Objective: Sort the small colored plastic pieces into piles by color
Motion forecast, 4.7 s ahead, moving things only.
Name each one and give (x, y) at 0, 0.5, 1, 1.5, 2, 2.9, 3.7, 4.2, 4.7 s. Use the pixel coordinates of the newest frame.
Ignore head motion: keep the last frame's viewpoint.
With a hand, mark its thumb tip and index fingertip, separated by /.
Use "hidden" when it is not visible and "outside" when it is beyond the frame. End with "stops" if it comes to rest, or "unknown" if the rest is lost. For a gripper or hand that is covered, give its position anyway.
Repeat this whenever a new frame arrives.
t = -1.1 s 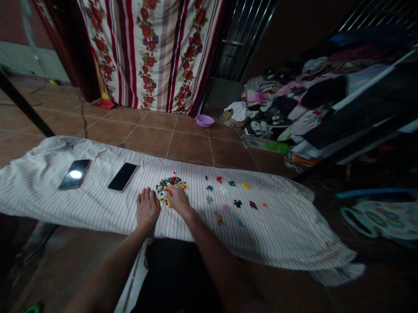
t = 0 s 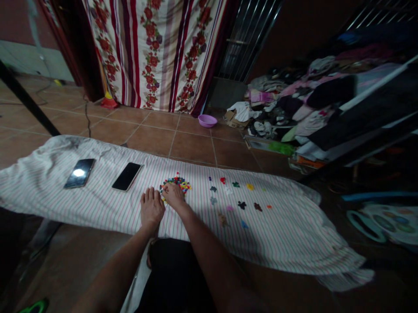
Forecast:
small gray plastic piece: hidden (168, 187) (185, 190) (212, 192) (212, 194) (212, 195) hidden hidden hidden
right hand: (165, 191)/(163, 190) (169, 191)/(167, 188) (183, 194)/(183, 192) (216, 198)/(211, 194) (215, 199)/(209, 195) (216, 201)/(211, 196) (212, 203)/(207, 197) (211, 204)/(207, 195) (199, 187)/(195, 185)

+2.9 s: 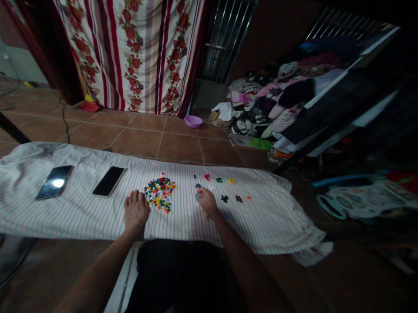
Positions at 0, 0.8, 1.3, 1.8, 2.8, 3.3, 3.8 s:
left hand: (145, 200)/(144, 196) (144, 200)/(143, 195) (143, 200)/(143, 195) (141, 195)/(142, 194) (143, 193)/(144, 194) stops
right hand: (202, 198)/(196, 193) (198, 199)/(193, 194) (196, 200)/(193, 192) (183, 185)/(180, 184) (167, 185)/(163, 185) (166, 186)/(162, 187) (170, 183)/(166, 182)

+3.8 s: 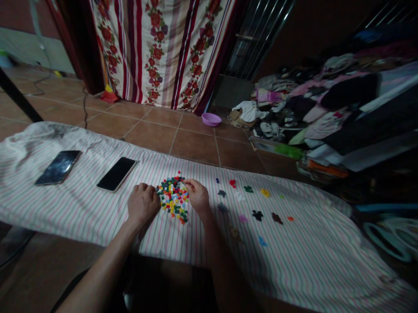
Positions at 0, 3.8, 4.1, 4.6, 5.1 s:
right hand: (187, 186)/(182, 184) (231, 196)/(226, 193) (216, 189)/(211, 186) (182, 188)/(175, 185) (179, 185)/(175, 184)

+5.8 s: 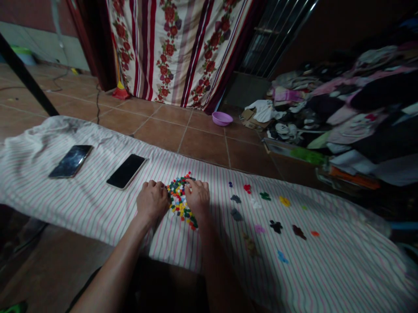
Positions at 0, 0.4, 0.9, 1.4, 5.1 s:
small black plastic piece: hidden (188, 181) (185, 182) (185, 181) (270, 214)
right hand: (188, 186)/(185, 181) (191, 186)/(187, 184) (187, 184)/(184, 180) (188, 182)/(184, 181) (279, 219)/(266, 211)

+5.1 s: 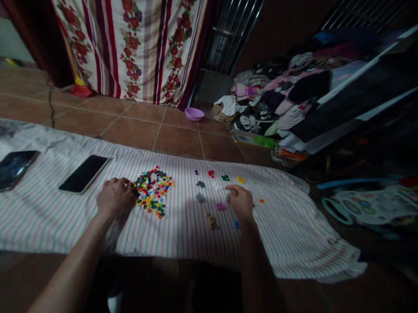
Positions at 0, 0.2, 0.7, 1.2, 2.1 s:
right hand: (234, 193)/(226, 189) (213, 183)/(206, 180) (161, 182)/(154, 180) (153, 179)/(148, 177) (150, 178)/(148, 179)

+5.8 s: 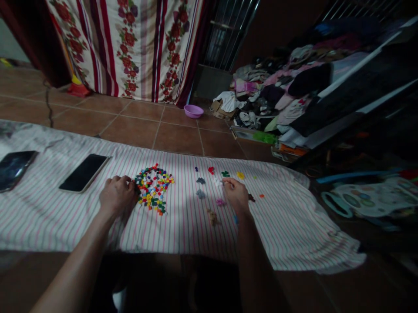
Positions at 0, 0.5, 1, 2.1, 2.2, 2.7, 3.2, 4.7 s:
small dark blue plastic piece: hidden hidden hidden (149, 176) (151, 176) (188, 167) (235, 179) (197, 170)
right hand: (227, 184)/(221, 182) (178, 178)/(171, 178) (154, 179)/(145, 177) (153, 177)/(146, 174) (155, 177)/(148, 174) (190, 170)/(185, 163) (239, 181)/(238, 174) (217, 175)/(212, 170)

